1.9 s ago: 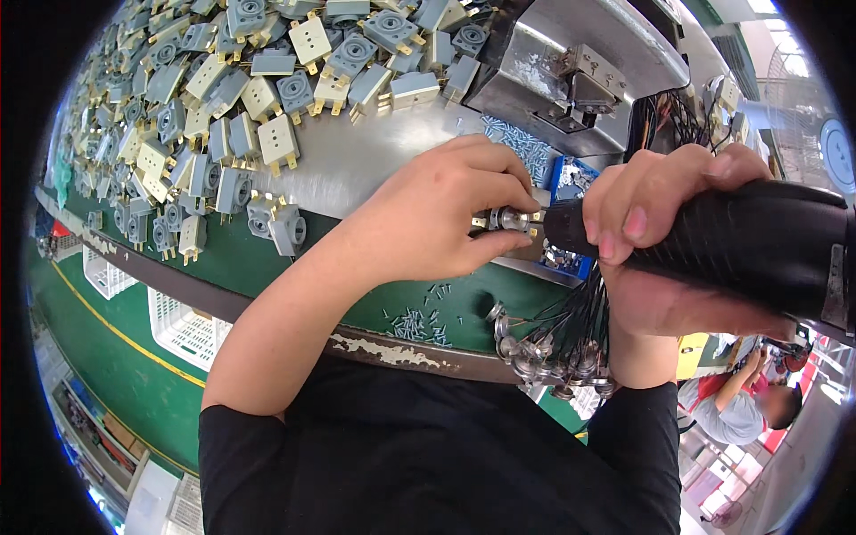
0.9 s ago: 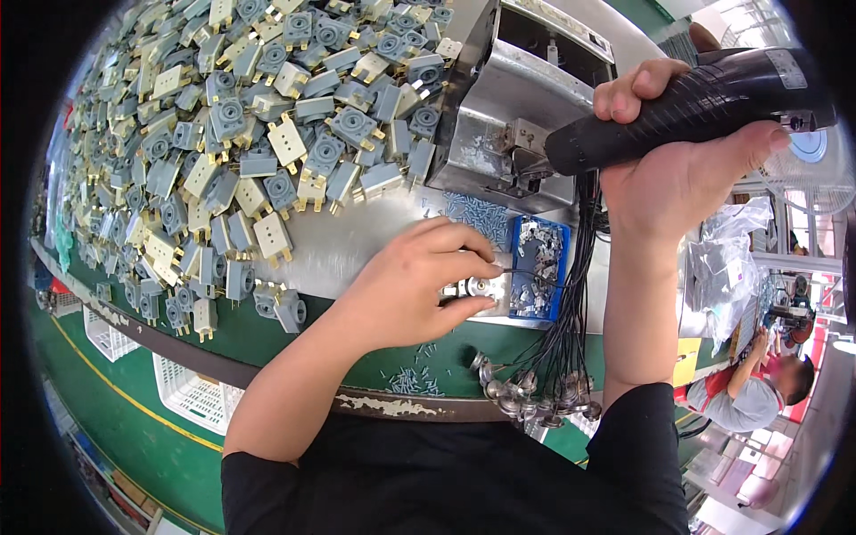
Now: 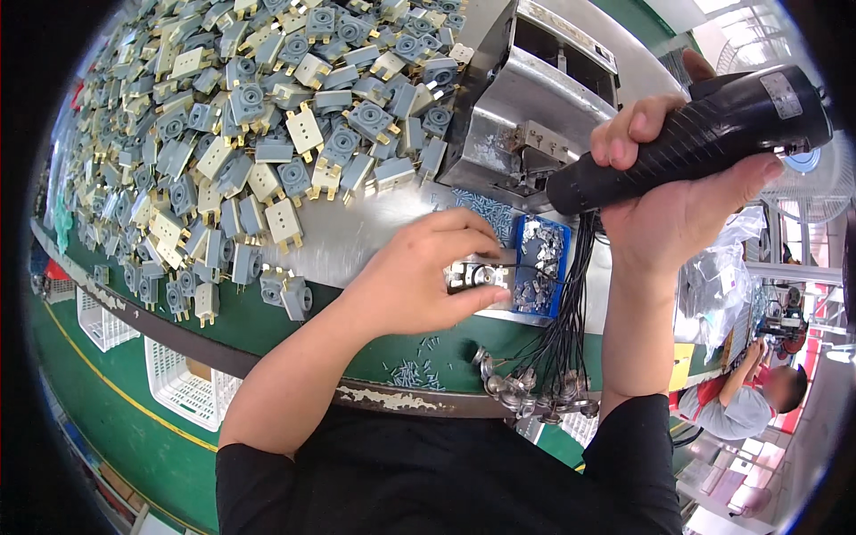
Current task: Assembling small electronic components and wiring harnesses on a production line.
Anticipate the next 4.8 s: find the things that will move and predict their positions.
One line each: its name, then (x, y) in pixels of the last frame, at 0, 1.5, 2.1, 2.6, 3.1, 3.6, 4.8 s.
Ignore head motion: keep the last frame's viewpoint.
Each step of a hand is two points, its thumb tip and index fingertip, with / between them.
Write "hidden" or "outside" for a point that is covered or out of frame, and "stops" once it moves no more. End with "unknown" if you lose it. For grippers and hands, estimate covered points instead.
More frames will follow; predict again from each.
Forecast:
black electric screwdriver: (695, 138) (694, 203) (684, 229) (644, 231) (619, 254) (600, 273) (619, 112)
thermostat switch with metal disc and lead attached: (477, 276) (489, 280) (484, 282) (483, 274) (487, 273) (484, 275) (480, 293)
left hand: (492, 295)/(494, 258) (497, 283)/(492, 267) (502, 299)/(498, 263) (496, 295)/(492, 267) (497, 293)/(490, 266) (496, 294)/(490, 264) (494, 312)/(499, 290)
right hand: (797, 186)/(667, 48) (805, 282)/(660, 77) (795, 318)/(650, 84) (751, 336)/(635, 97) (742, 351)/(616, 134) (693, 404)/(591, 206) (522, 314)/(528, 250)

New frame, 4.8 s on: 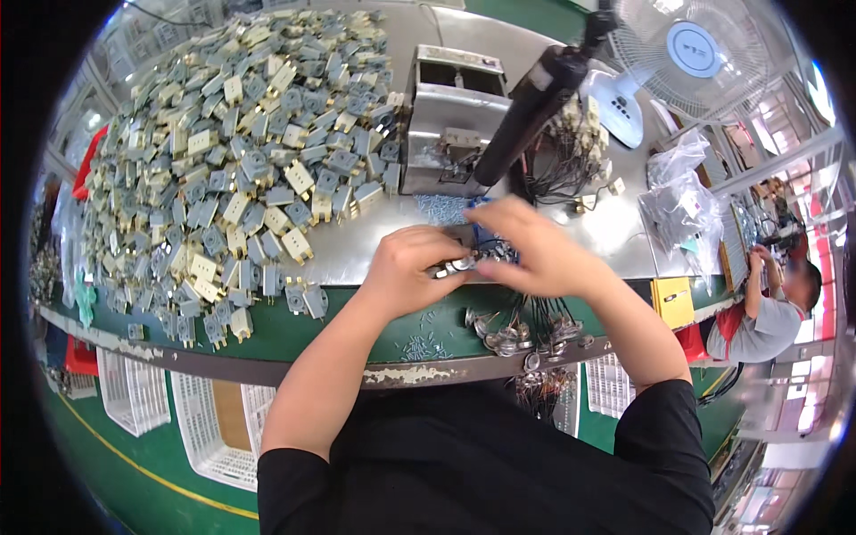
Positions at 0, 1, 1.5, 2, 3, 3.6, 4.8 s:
thermostat switch with metal disc and lead attached: (455, 266) (638, 133) (616, 170) stops
single black lead with metal disc: hidden hidden hidden hidden hidden (539, 222) (575, 246)
left hand: (469, 277)/(466, 256) (478, 292)/(466, 265) (476, 294)/(466, 280) (483, 296)/(477, 282) (529, 279)/(543, 271) (525, 290)/(530, 279) (538, 251)/(525, 219)
right hand: (486, 264)/(472, 215) (637, 135)/(612, 141) (590, 181)/(592, 191) (529, 212)/(532, 220) (527, 212)/(532, 222) (531, 207)/(533, 229) (574, 213)/(566, 217)

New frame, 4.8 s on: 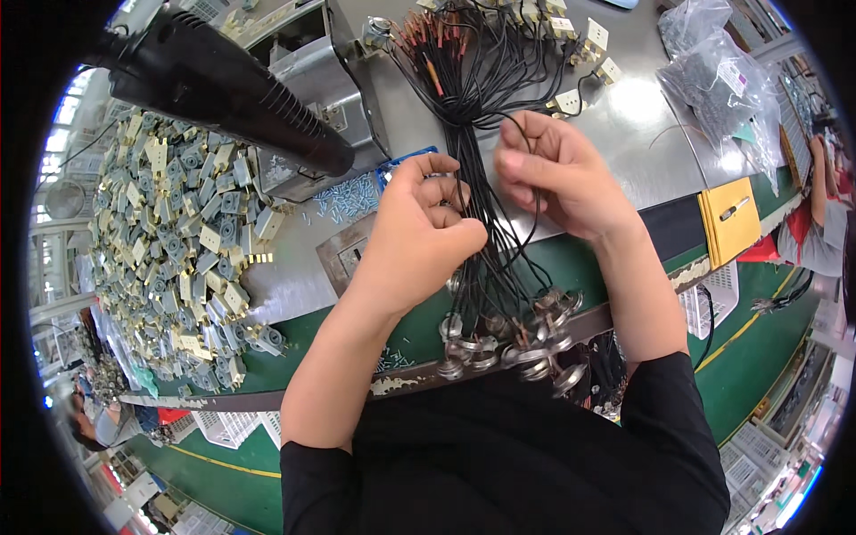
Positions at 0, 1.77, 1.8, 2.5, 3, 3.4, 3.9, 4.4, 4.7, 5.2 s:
bundle of black leads with metal discs: (471, 174) (441, 174) (441, 174) (431, 175) (430, 173) (429, 155) (455, 160) (435, 134) stops
single black lead with metal disc: (532, 201) (493, 217) (492, 217) (474, 224) (466, 235) (455, 218) (554, 188) (383, 254) (330, 278) (322, 259)
left hand: (478, 221)/(458, 170) (428, 228)/(407, 175) (428, 228)/(408, 175) (425, 230)/(403, 163) (413, 222)/(393, 155) (417, 207)/(403, 154) (463, 258)/(451, 196) (378, 280)/(355, 231) (323, 279)/(305, 269) (298, 246)/(333, 239)
right hand: (510, 150)/(512, 153) (471, 247)/(492, 218) (470, 248)/(490, 219) (456, 247)/(475, 211) (464, 236)/(492, 199) (482, 207)/(499, 162) (591, 162)/(560, 92) (416, 241)/(388, 221) (364, 273)/(347, 264) (355, 238)/(328, 234)

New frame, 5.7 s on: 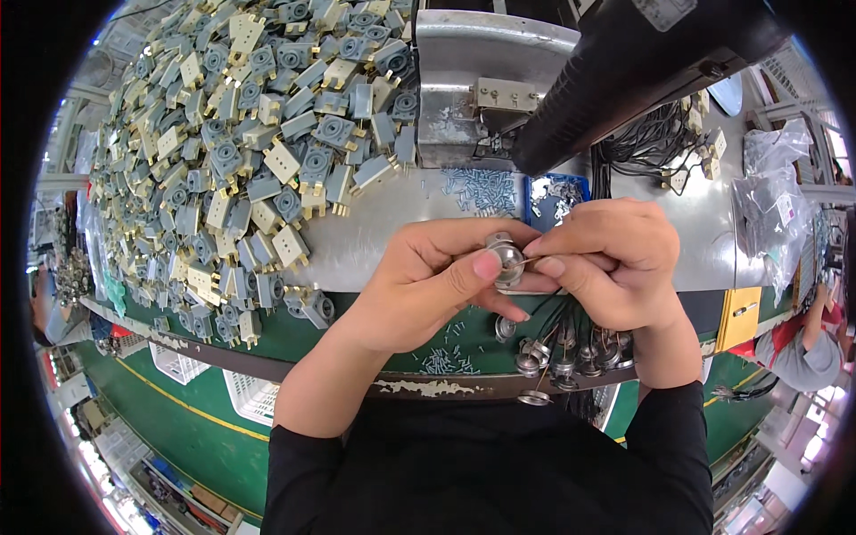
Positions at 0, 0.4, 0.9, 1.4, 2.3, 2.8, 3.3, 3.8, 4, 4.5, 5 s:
single black lead with metal disc: (506, 263) (510, 288) (530, 290) (521, 293) (502, 219) (602, 217) (681, 236) (645, 250) (573, 205) (575, 190) (683, 173)
grey and cream switch block with brass terminals: (317, 308) (317, 308) (317, 308) (317, 308) (317, 308) (317, 310) (317, 312) (411, 358) (428, 313) (436, 299) (342, 277)
left hand: (487, 251)/(533, 231) (511, 310)/(518, 279) (530, 309)/(537, 271) (516, 301)/(527, 274) (509, 226)/(507, 199) (386, 261)/(362, 225) (330, 311)/(303, 292) (404, 365)/(402, 317) (421, 320)/(421, 253) (445, 323)/(435, 256) (287, 208)/(320, 247)
right hand: (543, 268)/(532, 253) (520, 295)/(534, 276) (524, 264)/(565, 280) (547, 258)/(545, 258) (554, 251)/(512, 195) (566, 243)/(560, 200) (583, 222)/(571, 203) (575, 226)/(575, 203) (560, 215)/(553, 189) (567, 211)/(574, 202) (592, 204)/(604, 199)

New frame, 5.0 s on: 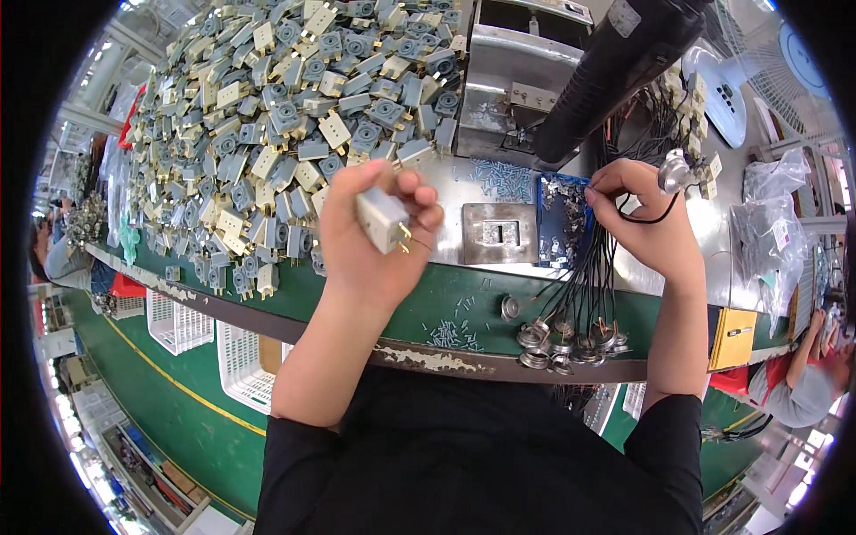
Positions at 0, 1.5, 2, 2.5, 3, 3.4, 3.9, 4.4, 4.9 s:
single black lead with metal disc: (674, 174) (698, 224) (652, 228) (672, 201) (661, 190) (633, 199) (624, 211) (549, 199) (525, 211)
grey and cream switch block with brass terminals: (383, 218) (502, 232) stops
left hand: (345, 156)/(367, 193) (435, 184)/(438, 171) (500, 197)/(497, 187) (502, 187)/(515, 174) (480, 188)/(489, 173) (464, 191)/(467, 168) (461, 179)/(476, 167) (497, 249)/(501, 228) (496, 245)/(496, 225)
right hand: (596, 198)/(606, 194) (601, 218)/(592, 211) (608, 250)/(599, 246) (618, 244)/(607, 233) (613, 235)/(605, 226) (602, 235)/(592, 231) (625, 258)/(592, 248) (576, 217)/(568, 203) (554, 225)/(548, 216)

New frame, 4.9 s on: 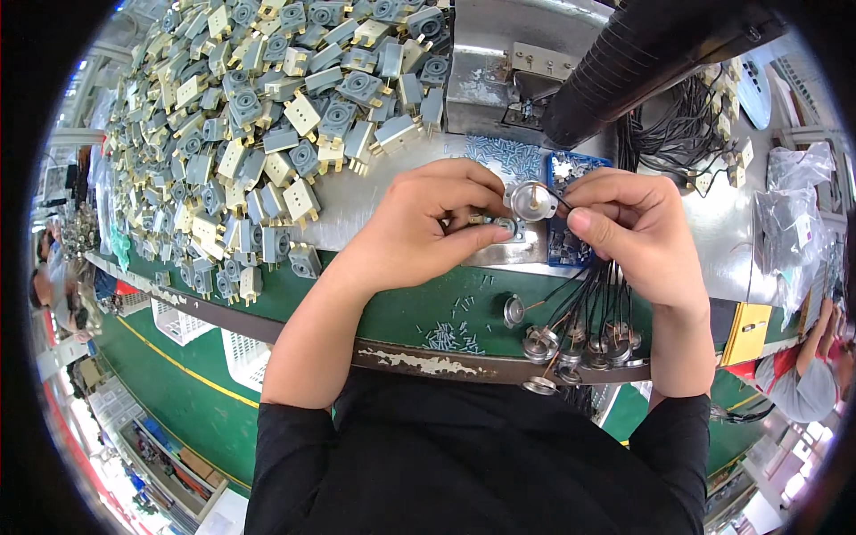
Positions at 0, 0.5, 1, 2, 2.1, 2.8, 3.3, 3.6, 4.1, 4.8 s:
black electric screwdriver: (642, 60) (642, 60) (642, 60) (642, 60) (642, 60) (642, 60) (642, 60) (642, 60) (693, 36) (679, 5)
single black lead with metal disc: (532, 202) (516, 215) (507, 228) (509, 233) (510, 233) (512, 229) (511, 229) (508, 233) stops
left hand: (498, 240)/(498, 216) (513, 247)/(519, 192) (506, 250)/(499, 209) (506, 253)/(516, 218) (506, 253)/(516, 218) (511, 250)/(511, 212) (511, 251)/(511, 211) (504, 251)/(514, 217) stops
right hand: (567, 221)/(560, 208) (553, 227)/(547, 217) (547, 229)/(543, 215) (574, 228)/(547, 212) (573, 236)/(545, 218) (554, 223)/(545, 205) (541, 220)/(536, 200) (584, 206)/(610, 174) unknown

